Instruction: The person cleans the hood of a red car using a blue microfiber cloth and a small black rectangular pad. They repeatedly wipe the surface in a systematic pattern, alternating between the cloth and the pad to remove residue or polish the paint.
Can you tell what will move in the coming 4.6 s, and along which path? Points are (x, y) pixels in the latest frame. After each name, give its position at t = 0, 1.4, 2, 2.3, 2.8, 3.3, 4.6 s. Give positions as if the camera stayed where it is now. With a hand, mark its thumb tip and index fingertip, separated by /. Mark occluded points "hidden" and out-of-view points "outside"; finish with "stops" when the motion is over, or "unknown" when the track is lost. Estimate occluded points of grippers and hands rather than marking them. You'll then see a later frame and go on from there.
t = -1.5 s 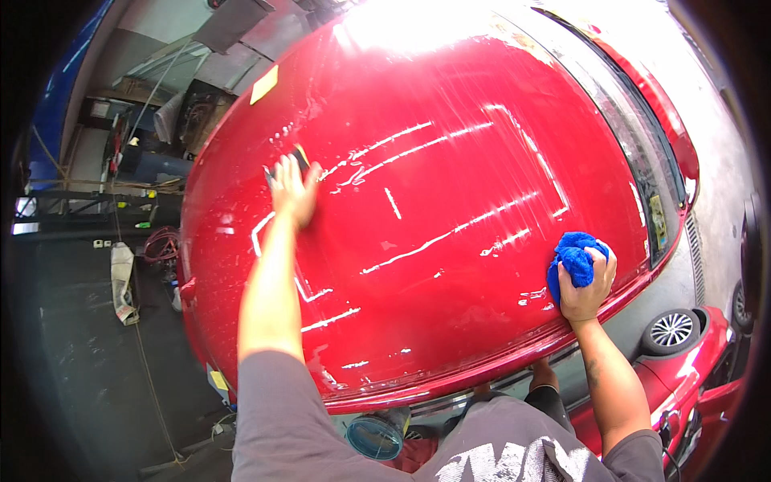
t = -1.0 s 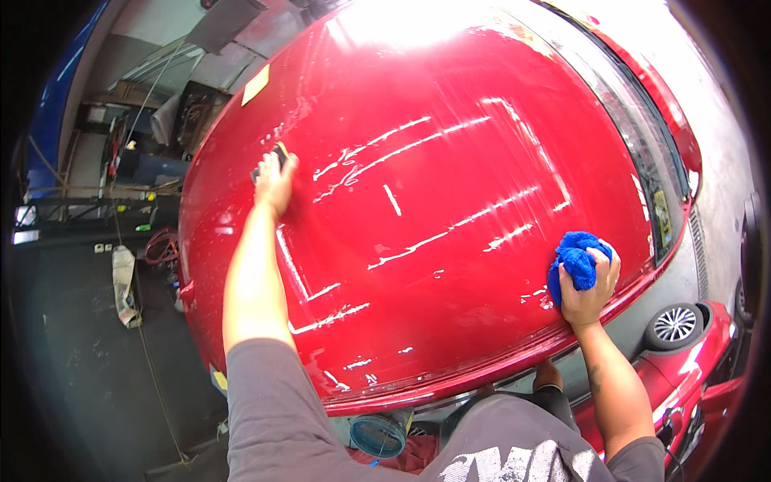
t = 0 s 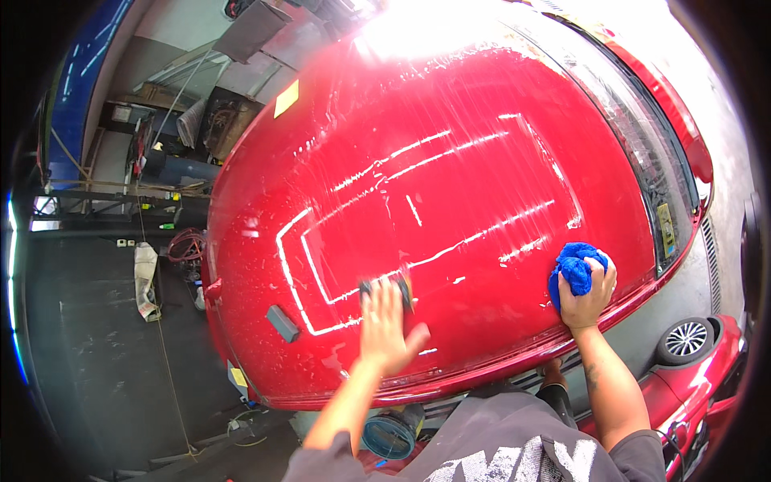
black rectangular pad with yellow edge: (385, 294) (395, 350) (414, 336) (365, 207) (389, 322) (384, 350) (383, 348)
left hand: (425, 328)/(391, 284) (433, 384)/(401, 343) (453, 369)/(421, 327) (402, 224)/(367, 188) (422, 354)/(392, 311) (421, 377)/(387, 343) (417, 372)/(386, 341)

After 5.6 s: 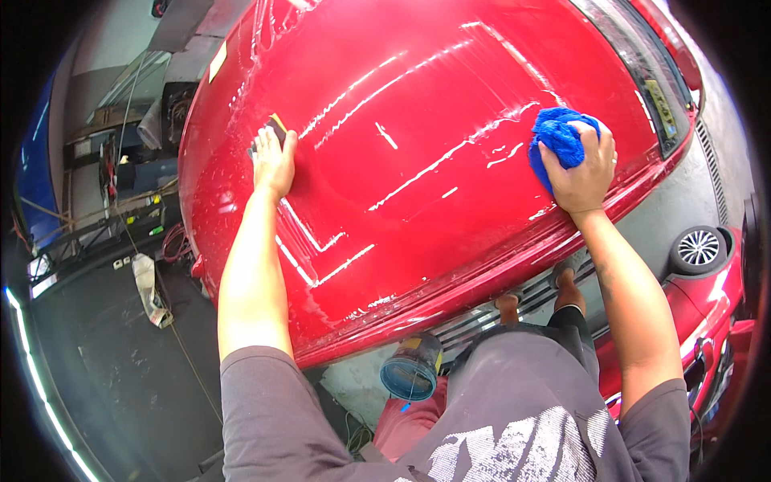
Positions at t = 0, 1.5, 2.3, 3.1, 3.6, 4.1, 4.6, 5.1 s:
blue microfiber cloth: (560, 141) (569, 143) (478, 207) (362, 263) (371, 171) (370, 260) (369, 249) (371, 258)
black rectangular pad with yellow edge: (270, 136) (327, 131) (401, 238) (408, 225) (427, 237) (450, 190) (476, 216) (422, 91)
left hand: (301, 143)/(276, 124) (372, 134)/(325, 115) (438, 251)/(422, 211) (394, 273)/(363, 259) (382, 175)/(361, 174) (393, 260)/(361, 258) (391, 248)/(357, 250) (395, 255)/(358, 256)
right hand: (545, 142)/(573, 122) (552, 142)/(580, 123) (459, 200)/(465, 186) (427, 241)/(414, 210) (435, 245)/(428, 204) (459, 190)/(451, 181) (455, 262)/(454, 215) (405, 145)/(402, 86)

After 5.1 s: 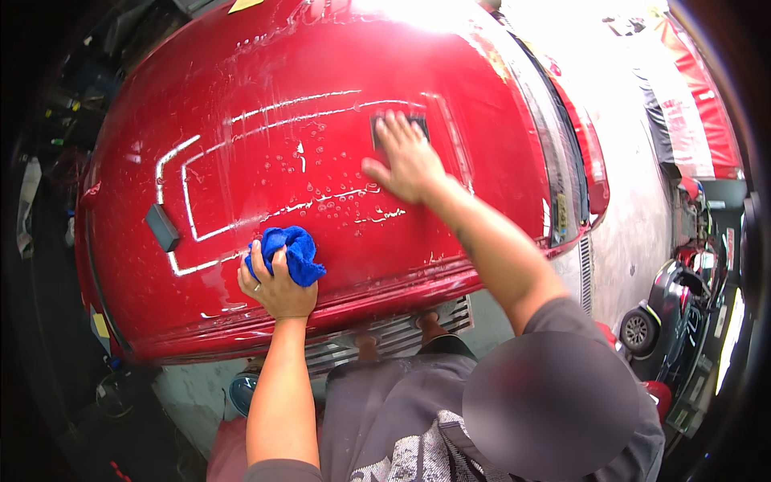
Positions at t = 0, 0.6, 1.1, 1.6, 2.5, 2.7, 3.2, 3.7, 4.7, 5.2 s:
blue microfiber cloth: (289, 255) (281, 253) (294, 241) (290, 251) (283, 256) (295, 245) (299, 252) (291, 264) (286, 265) (295, 252)
black rectangular pad with yellow edge: (400, 131) (433, 205) (424, 95) (397, 121) (377, 148) (430, 251) (393, 45) (415, 92) (433, 102) (446, 36)
left hand: (311, 260)/(280, 249) (302, 260)/(274, 245) (309, 249)/(286, 231) (308, 256)/(281, 242) (302, 260)/(274, 249) (313, 250)/(285, 238) (316, 258)/(290, 247) (311, 267)/(282, 257) (308, 268)/(277, 257) (316, 261)/(283, 245)
right hand: (363, 166)/(384, 119) (403, 258)/(407, 208) (381, 120)/(391, 89) (364, 153)/(371, 110) (338, 183)/(352, 134) (410, 305)/(411, 255) (351, 55)/(370, 34) (386, 119)/(398, 82) (405, 126)/(417, 88) (422, 36)/(422, 24)

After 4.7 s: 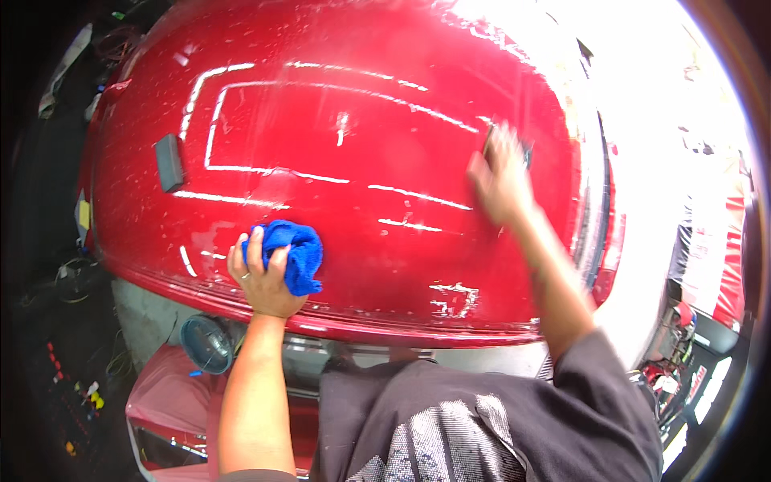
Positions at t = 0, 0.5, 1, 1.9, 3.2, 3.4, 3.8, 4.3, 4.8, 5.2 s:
blue microfiber cloth: (289, 254) (303, 247) (296, 252) (311, 250) (305, 254) (314, 252) (314, 244) (306, 251) (310, 254) (306, 249)
black rectangular pad with yellow edge: (508, 151) (552, 89) (489, 208) (506, 58) (437, 154) (466, 33) (443, 271) (462, 72) (429, 81) (403, 182)
left hand: (310, 266)/(283, 244) (321, 264)/(294, 236) (314, 260)/(292, 241) (326, 261)/(305, 242) (326, 262)/(302, 245) (326, 261)/(309, 245) (331, 255)/(308, 237) (325, 263)/(305, 244) (328, 265)/(309, 249) (322, 256)/(307, 239)
right hand: (469, 160)/(500, 127) (529, 77)/(534, 63) (451, 235)/(471, 191) (451, 56)/(481, 37) (397, 188)/(421, 138) (410, 38)/(435, 26) (397, 302)/(422, 251) (417, 74)/(450, 53) (394, 99)/(411, 66) (365, 218)/(382, 166)

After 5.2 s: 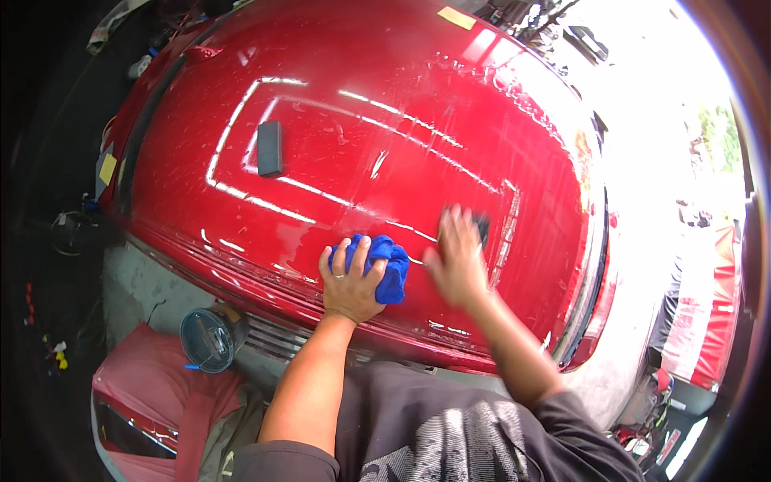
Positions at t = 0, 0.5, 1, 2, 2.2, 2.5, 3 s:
blue microfiber cloth: (378, 268) (394, 270) (379, 271) (393, 269) (376, 266) (378, 271) (374, 264)
black rectangular pad with yellow edge: (466, 230) (518, 107) (483, 211) (500, 101) (452, 211) (474, 188) (465, 208)
right hand: (429, 253)/(452, 214) (469, 99)/(491, 90) (446, 227)/(474, 189) (453, 98)/(480, 82) (413, 245)/(438, 197) (442, 210)/(459, 175) (411, 227)/(441, 193)

